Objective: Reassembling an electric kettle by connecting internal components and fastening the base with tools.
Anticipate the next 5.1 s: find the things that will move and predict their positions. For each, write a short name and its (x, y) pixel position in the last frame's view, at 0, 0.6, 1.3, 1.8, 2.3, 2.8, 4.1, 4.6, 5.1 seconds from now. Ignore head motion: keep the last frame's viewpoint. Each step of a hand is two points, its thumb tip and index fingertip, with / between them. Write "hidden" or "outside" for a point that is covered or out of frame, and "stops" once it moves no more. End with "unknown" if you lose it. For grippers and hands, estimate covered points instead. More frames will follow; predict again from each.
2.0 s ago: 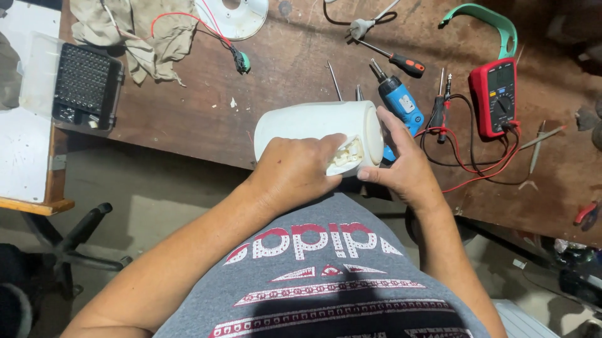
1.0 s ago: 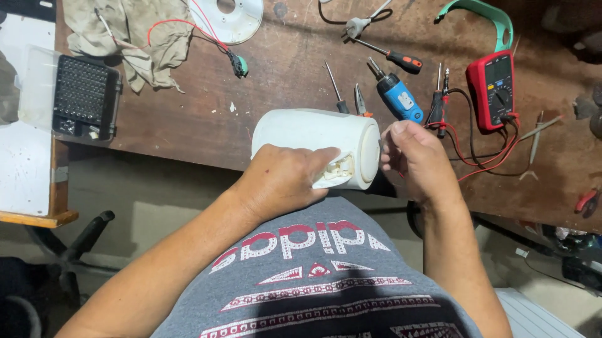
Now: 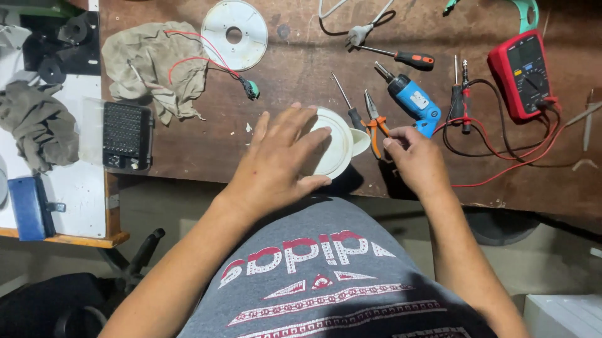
white electric kettle: (327, 143) (331, 143) (330, 147) (332, 148) (331, 147) (331, 146) (314, 154) (302, 152) (269, 136)
long flat screwdriver with black and orange handle: (349, 106) (349, 106) (375, 172) (367, 154) (381, 167) (373, 164) (386, 164) (314, 152) (255, 137)
left hand: (326, 184)/(328, 133) (342, 168)/(332, 117) (344, 168)/(335, 121) (347, 177)/(334, 120) (345, 165)/(334, 122) (339, 164)/(333, 123) (285, 170)/(272, 116) (216, 150)/(211, 108) (156, 139)/(159, 101)
right hand: (386, 143)/(389, 135) (345, 125)/(352, 107) (390, 206)/(382, 183) (419, 185)/(372, 174) (395, 187)/(382, 164) (390, 191)/(373, 164) (384, 175)/(373, 146) (319, 179)/(311, 146) (253, 153)/(249, 126)

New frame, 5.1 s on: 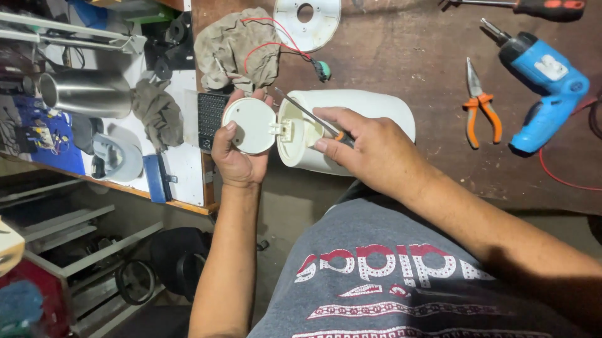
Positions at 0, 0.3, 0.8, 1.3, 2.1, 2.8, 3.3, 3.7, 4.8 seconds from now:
white electric kettle: (340, 122) (321, 118) (291, 122) (286, 130) (294, 124) (288, 132) (283, 130) (275, 126) (348, 110)
long flat screwdriver with black and orange handle: (325, 125) (301, 121) (270, 134) (272, 139) (282, 132) (298, 119) (299, 111) (283, 97) (444, 89)
left hand: (235, 127)/(240, 90) (230, 124)/(240, 95) (223, 136)/(234, 108) (246, 144)/(248, 115) (245, 137)/(256, 120) (244, 131)/(260, 120) (235, 127)/(265, 125) (215, 110)/(253, 106) (306, 162)/(319, 107)
right hand: (322, 143)/(319, 112) (303, 150)/(298, 114) (277, 162)/(267, 123) (275, 166)/(265, 126) (284, 163)/(274, 124) (294, 158)/(291, 113) (291, 151)/(292, 106) (274, 134)/(283, 97) (415, 118)/(435, 82)

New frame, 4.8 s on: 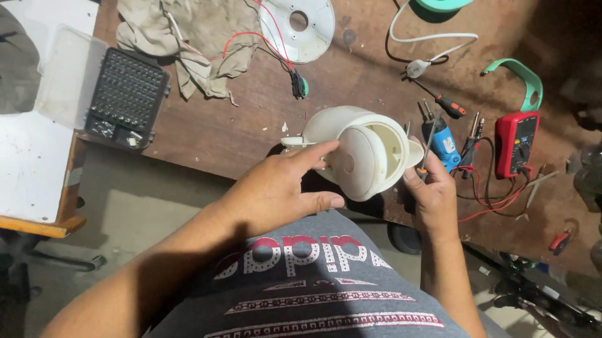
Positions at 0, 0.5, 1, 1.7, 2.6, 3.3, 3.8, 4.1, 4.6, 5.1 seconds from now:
white electric kettle: (356, 148) (367, 150) (371, 148) (412, 151) (417, 140) (417, 159) (418, 159) (417, 153) (424, 159) (415, 163)
long flat screwdriver with black and orange handle: (427, 152) (416, 158) (380, 172) hidden hidden hidden hidden hidden hidden hidden
left hand: (342, 204)/(338, 141) (325, 182)/(326, 148) (332, 164)/(329, 135) (444, 176)/(423, 145) (351, 167)/(360, 140) (407, 191)/(403, 184) (408, 199)/(398, 180) (394, 189)/(386, 172) (392, 194)/(384, 175) (385, 197)/(379, 179)
right hand: (406, 169)/(412, 142) (402, 167)/(402, 156) (379, 181)/(382, 156) (476, 147)/(452, 130) (488, 117)/(471, 94) (462, 142)/(440, 125) (465, 146)/(445, 130) (479, 148)/(453, 131) (501, 155)/(475, 132) (491, 154)/(460, 133)

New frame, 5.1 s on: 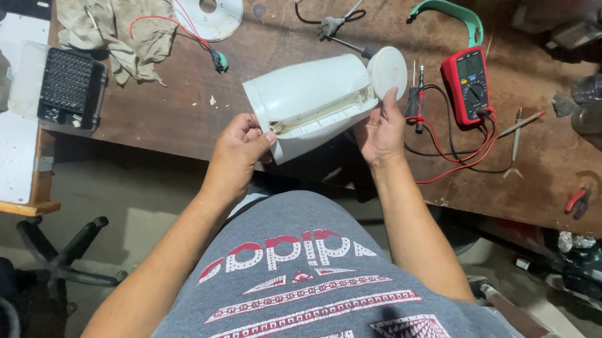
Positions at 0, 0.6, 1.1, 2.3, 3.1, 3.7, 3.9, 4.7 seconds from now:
white electric kettle: (312, 103) (349, 117) (328, 124) (314, 120) (292, 109) (319, 112) (323, 109) (283, 85)
left hand: (275, 135)/(272, 121) (315, 172)/(328, 169) (286, 148)/(264, 94) (271, 144)/(240, 86) (221, 125)/(215, 84) (251, 141)/(236, 84) (260, 146)/(242, 88) (202, 204)/(193, 192)
right hand: (397, 84)/(368, 73) (408, 89)/(378, 79) (379, 107)/(357, 99) (378, 123)/(361, 116) (352, 117)/(336, 113) (388, 115)/(373, 110) (401, 100)/(383, 95) (344, 58)/(361, 103)

